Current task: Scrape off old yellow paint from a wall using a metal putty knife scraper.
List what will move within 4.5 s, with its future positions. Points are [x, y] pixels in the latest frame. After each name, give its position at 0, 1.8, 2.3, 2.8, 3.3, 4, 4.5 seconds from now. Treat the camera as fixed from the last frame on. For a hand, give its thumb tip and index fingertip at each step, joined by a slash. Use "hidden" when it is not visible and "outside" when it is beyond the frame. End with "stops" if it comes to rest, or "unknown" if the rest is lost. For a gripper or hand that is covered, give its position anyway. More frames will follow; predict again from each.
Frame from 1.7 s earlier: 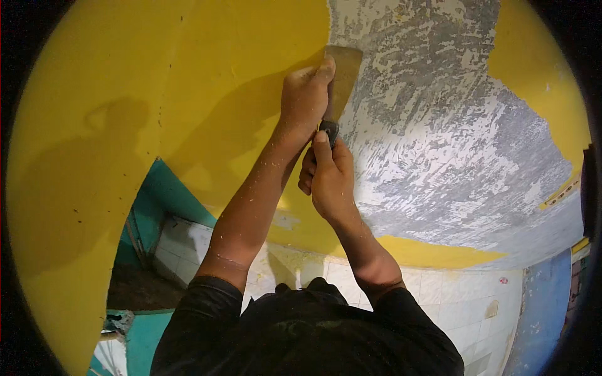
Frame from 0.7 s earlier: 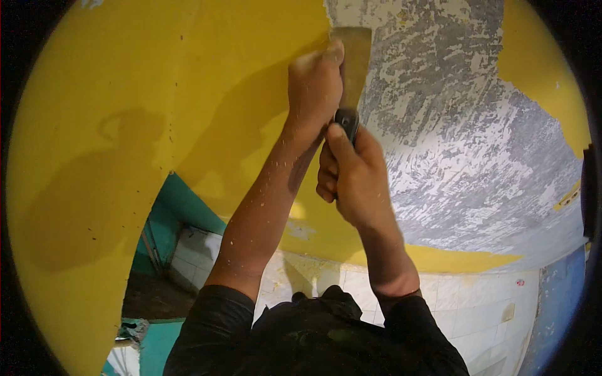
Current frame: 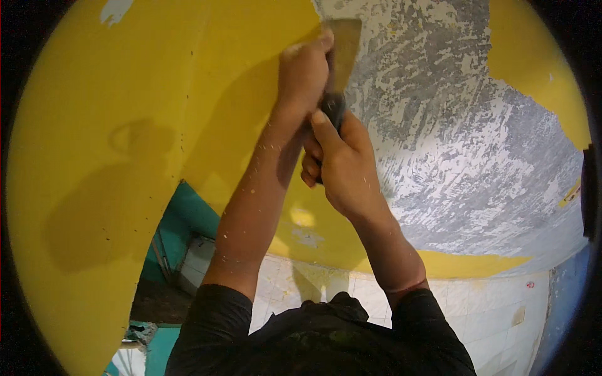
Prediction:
metal putty knife with black handle: [336, 85] [368, 280] [388, 246] [398, 242] [407, 239] [396, 243] [386, 238]
left hand: [328, 31]/[331, 56] [314, 250]/[315, 253] [364, 236]/[373, 234] [381, 228]/[392, 235] [387, 226]/[400, 235] [378, 230]/[390, 238] [371, 228]/[385, 235]
right hand: [315, 115]/[314, 128] [372, 290]/[377, 290] [395, 258]/[395, 256] [403, 255]/[402, 249] [411, 255]/[405, 244] [401, 259]/[399, 258] [396, 255]/[395, 255]

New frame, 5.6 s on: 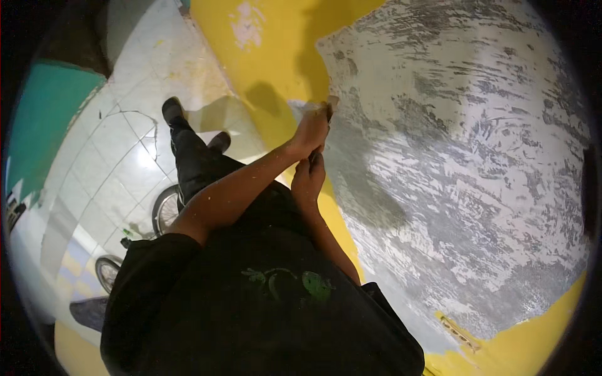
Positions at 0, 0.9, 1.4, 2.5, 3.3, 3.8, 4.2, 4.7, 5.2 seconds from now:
metal putty knife with black handle: [323, 136] [325, 131] [322, 141] [321, 129] [326, 132] [324, 124] [323, 115] [325, 130] [324, 125]
left hand: [329, 109]/[332, 117] [329, 102]/[327, 122] [325, 105]/[327, 128] [325, 97]/[327, 124] [328, 100]/[330, 125] [327, 97]/[330, 117] [324, 87]/[329, 109] [328, 93]/[329, 116] [328, 92]/[329, 117]
right hand: [307, 156]/[311, 143] [304, 155]/[303, 151] [305, 156]/[303, 149] [303, 153]/[302, 153] [304, 151]/[303, 152] [303, 148]/[303, 149] stops

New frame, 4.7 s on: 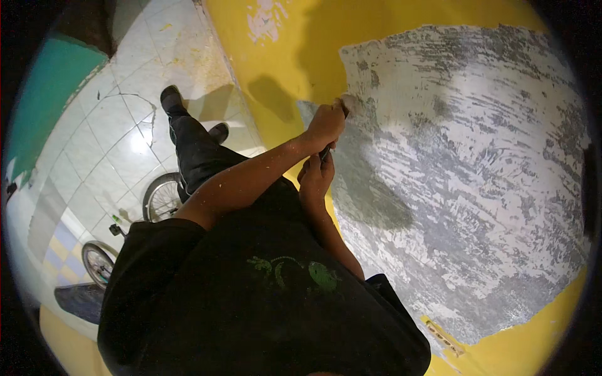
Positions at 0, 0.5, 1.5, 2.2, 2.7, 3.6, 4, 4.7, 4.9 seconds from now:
metal putty knife with black handle: [334, 133] [334, 128] [339, 129] [335, 136] [334, 120] [336, 132] [338, 129] [338, 128] [341, 122]
right hand: [312, 150]/[311, 151] [312, 147]/[311, 146] [320, 146]/[319, 148] [315, 151]/[314, 153] [315, 142]/[314, 144] [316, 150]/[314, 154] [316, 147]/[316, 150] [317, 144]/[315, 148] [320, 140]/[318, 144]

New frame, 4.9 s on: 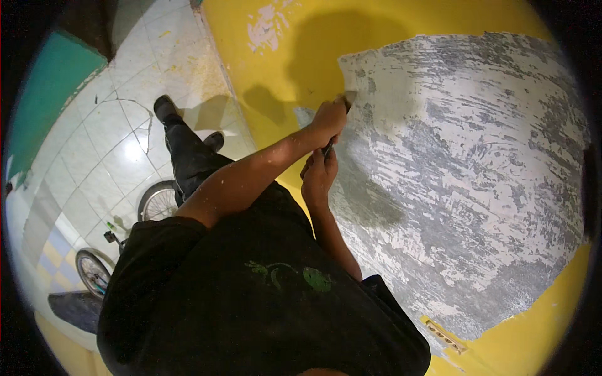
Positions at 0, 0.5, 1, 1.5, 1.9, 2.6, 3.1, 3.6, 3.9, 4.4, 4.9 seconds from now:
metal putty knife with black handle: [338, 128] [335, 125] [335, 120] [335, 123] [338, 119] [335, 119] [331, 113] [278, 143] [270, 173] [246, 155] [217, 152]
left hand: [340, 94]/[343, 120] [340, 98]/[344, 116] [340, 99]/[342, 108] [339, 89]/[343, 112] [339, 84]/[341, 107] [339, 87]/[341, 109] [336, 80]/[335, 104] [233, 138]/[231, 136] [195, 116]/[194, 122] [168, 116]/[167, 115] [227, 56]/[219, 55]
right hand: [318, 146]/[316, 149] [316, 144]/[315, 146] [316, 141]/[315, 144] [316, 140]/[313, 142] [315, 138]/[311, 143] [311, 137]/[310, 140] [308, 131]/[307, 135] [274, 160]/[275, 166] [268, 174]/[269, 176] [243, 166]/[245, 169] [207, 154]/[206, 157]

